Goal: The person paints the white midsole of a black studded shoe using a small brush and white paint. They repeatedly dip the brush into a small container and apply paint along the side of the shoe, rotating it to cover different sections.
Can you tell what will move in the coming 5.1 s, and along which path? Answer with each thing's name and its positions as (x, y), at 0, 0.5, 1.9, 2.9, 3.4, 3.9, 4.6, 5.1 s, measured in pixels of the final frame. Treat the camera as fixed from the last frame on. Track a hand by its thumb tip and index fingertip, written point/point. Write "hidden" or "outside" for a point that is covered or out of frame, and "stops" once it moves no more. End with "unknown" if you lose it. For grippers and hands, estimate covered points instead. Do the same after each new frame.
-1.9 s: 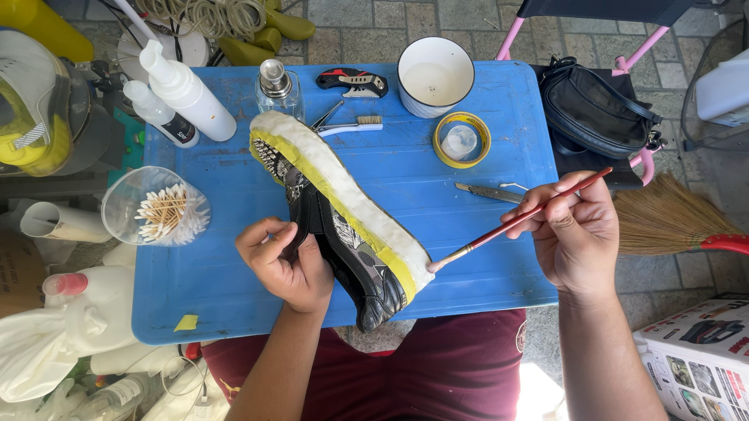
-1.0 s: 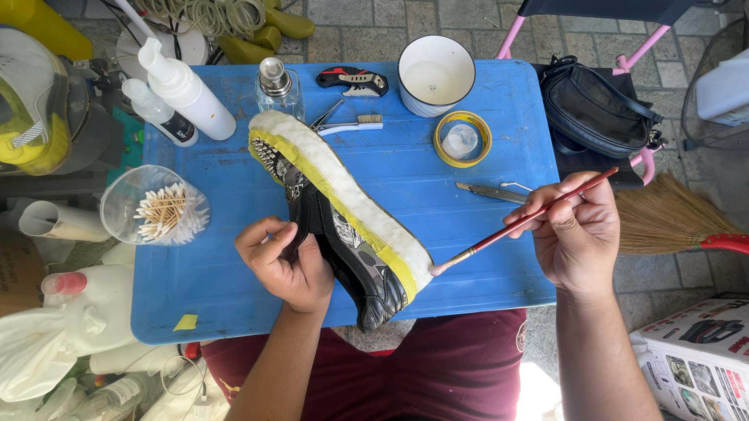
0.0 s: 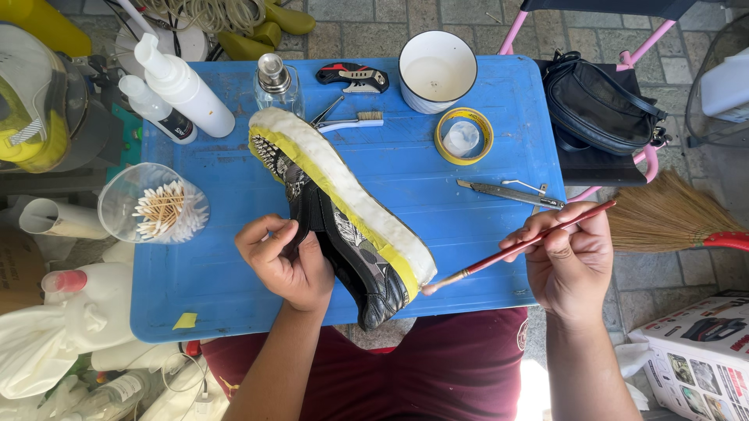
black studded slip-on shoe: (343, 218) (343, 218) (359, 246) (353, 250) stops
red-handled paintbrush: (518, 247) (536, 241) (561, 155) (584, 184) (579, 173) (599, 144) (601, 59) (572, 70)
small white paint bottle with black label: (161, 112) (161, 112) (161, 112) (142, 109) (330, 164) (522, 152) (509, 93) (504, 89)
left hand: (305, 228)/(287, 226) (306, 228)/(286, 226) (364, 239)/(368, 232) (184, 137)/(114, 86) (340, 198)/(309, 149) (492, 188)/(495, 136) (478, 149)/(466, 138) (485, 155)/(478, 143)
right hand: (555, 234)/(554, 222) (570, 235)/(571, 222) (571, 146)/(598, 157) (640, 206)/(606, 207) (552, 235)/(577, 215) (553, 167)/(595, 164) (523, 95)/(586, 89) (512, 99)/(562, 93)

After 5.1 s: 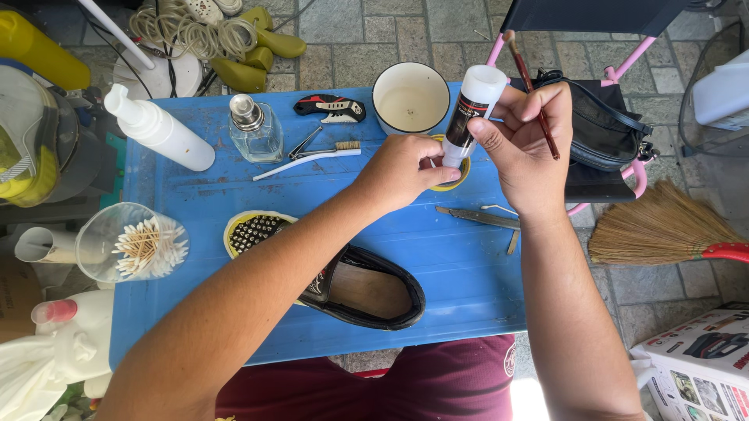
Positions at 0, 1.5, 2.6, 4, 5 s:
red-handled paintbrush: (532, 95) (553, 102) (558, 128) (549, 137) (548, 139)
small white paint bottle with black label: (470, 113) (494, 113) (501, 122) (499, 118) (497, 117)
left hand: (458, 177)/(451, 164) (411, 143)/(413, 113) (369, 219)/(369, 184) (452, 164)/(437, 153) (451, 159)/(448, 150)
right hand: (476, 124)/(525, 117) (482, 129)/(537, 128) (509, 131)/(551, 137) (509, 118)/(541, 129) (507, 117)/(540, 127)

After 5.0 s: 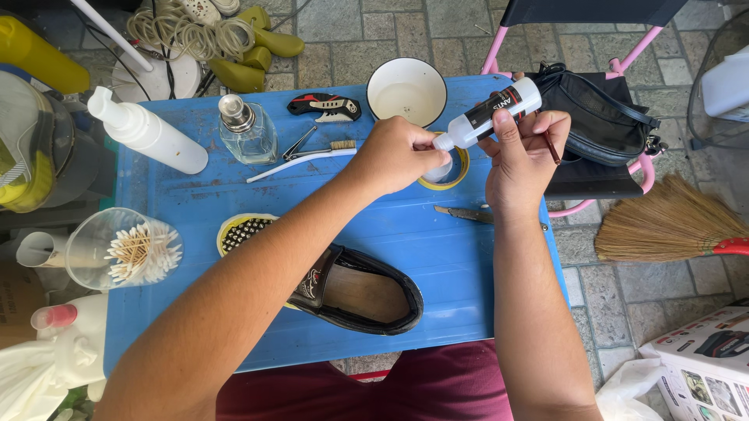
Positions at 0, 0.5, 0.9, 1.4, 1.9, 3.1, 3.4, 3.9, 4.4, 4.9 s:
red-handled paintbrush: (545, 136) (552, 134) (544, 108) (521, 112) (534, 107) (529, 107) (530, 107) (537, 108) stops
small white paint bottle with black label: (489, 116) (496, 113) (489, 110) (463, 123) stops
left hand: (446, 160)/(443, 151) (439, 157)/(445, 149) (418, 147)/(441, 108) (455, 156)/(451, 122) (469, 156)/(452, 120) (460, 147)/(447, 129) (461, 146)/(447, 131) (465, 154)/(455, 119) (469, 150)/(457, 126) (472, 156)/(462, 119)
right hand: (502, 115)/(537, 124) (511, 113)/(543, 121) (491, 121)/(532, 122) (465, 145)/(513, 133) (473, 135)/(522, 137) (465, 133)/(516, 134) (465, 133)/(517, 134) (467, 142)/(522, 136) stops

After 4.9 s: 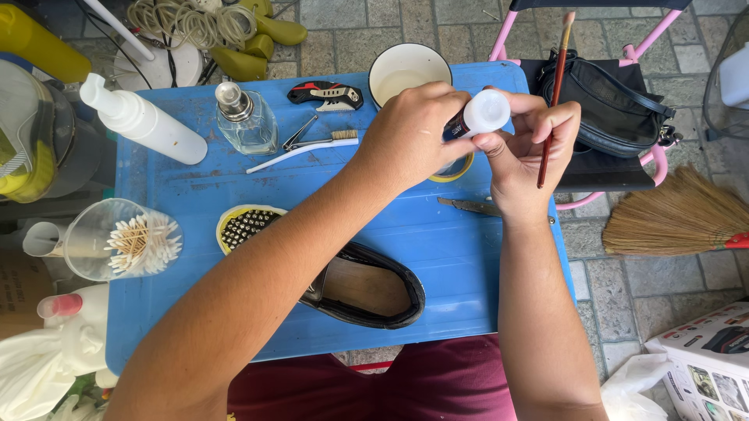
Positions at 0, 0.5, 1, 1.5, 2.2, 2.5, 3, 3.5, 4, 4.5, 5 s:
red-handled paintbrush: (555, 99) (551, 101) (553, 102) (556, 102) (559, 100) (561, 101) (562, 99) (564, 104) (613, 139) (611, 171) (529, 166)
small white paint bottle with black label: (475, 118) (475, 120) (475, 121) (478, 120) (481, 118) (483, 120) (483, 119) (489, 119) (521, 128) (498, 163) (425, 175)
left hand: (481, 150)/(471, 111) (473, 146)/(463, 119) (474, 147)/(466, 116) (475, 145)/(468, 113) (479, 148)/(468, 114) (483, 148)/(465, 116) (483, 145)/(464, 112) (484, 145)/(466, 113) (463, 188)/(472, 109) (457, 176)/(443, 136) (410, 208)/(415, 121)
right hand: (475, 136)/(536, 128) (475, 136)/(532, 134) (475, 137)/(535, 131) (479, 138)/(537, 134) (481, 137)/(539, 131) (481, 139)/(541, 133) (482, 137)/(542, 132) (487, 134)/(545, 132) (551, 127)/(605, 142) (524, 172)/(578, 193) (424, 185)/(491, 189)

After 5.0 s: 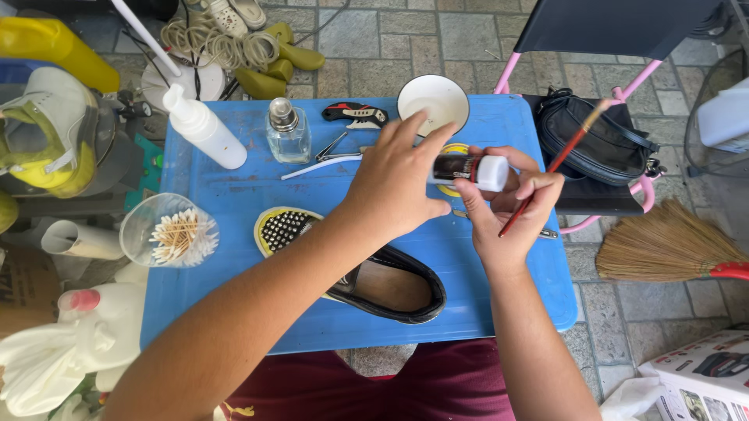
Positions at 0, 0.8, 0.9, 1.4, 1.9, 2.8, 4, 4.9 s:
black studded slip-on shoe: (356, 271) (356, 271) (356, 271) (356, 271) (356, 271) (356, 271) (346, 240) (345, 236)
red-handled paintbrush: (555, 167) (568, 176) (564, 178) (561, 181) (561, 182) (518, 177) (515, 232) (504, 242)
small white paint bottle with black label: (466, 171) (179, 176) (153, 173) (130, 208) (145, 235) (182, 230) stops
left hand: (442, 205)/(456, 126) (196, 186)/(139, 156) (173, 186)/(107, 158) (152, 214)/(73, 192) (154, 238)/(74, 197) (329, 274)/(309, 252) (432, 237)/(400, 259) (429, 227)/(397, 253)
right hand: (460, 183)/(520, 187) (601, 207)/(578, 175) (598, 207)/(578, 172) (579, 192)/(577, 193) (572, 185)/(576, 191) (513, 172)/(522, 176) (557, 225)/(541, 232) (544, 231)/(531, 237)

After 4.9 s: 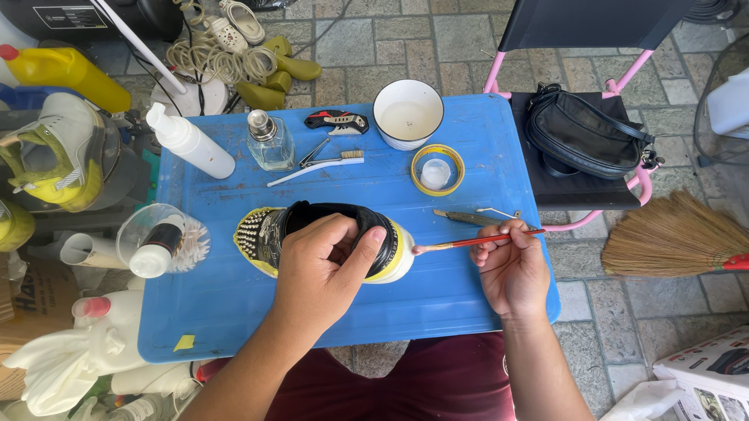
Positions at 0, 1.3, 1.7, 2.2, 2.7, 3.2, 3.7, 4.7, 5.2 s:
red-handled paintbrush: (480, 241) (508, 272) (504, 279) (529, 239) (479, 168) (507, 168) (518, 201) (475, 224) (502, 236)
left hand: (383, 232)/(356, 258) (401, 233)/(383, 248) (397, 231)/(383, 243) (405, 250)/(384, 247) (420, 249)/(398, 251) (417, 276)/(399, 243) (404, 242)/(391, 212) (387, 221)/(369, 194) (389, 221)/(373, 191)
right hand: (519, 228)/(506, 234) (554, 281)/(541, 281) (543, 290)/(536, 289) (574, 251)/(564, 253) (478, 162)/(487, 172) (531, 151)/(526, 164) (567, 197)/(551, 211) (515, 223)/(501, 227) (546, 236)/(534, 243)

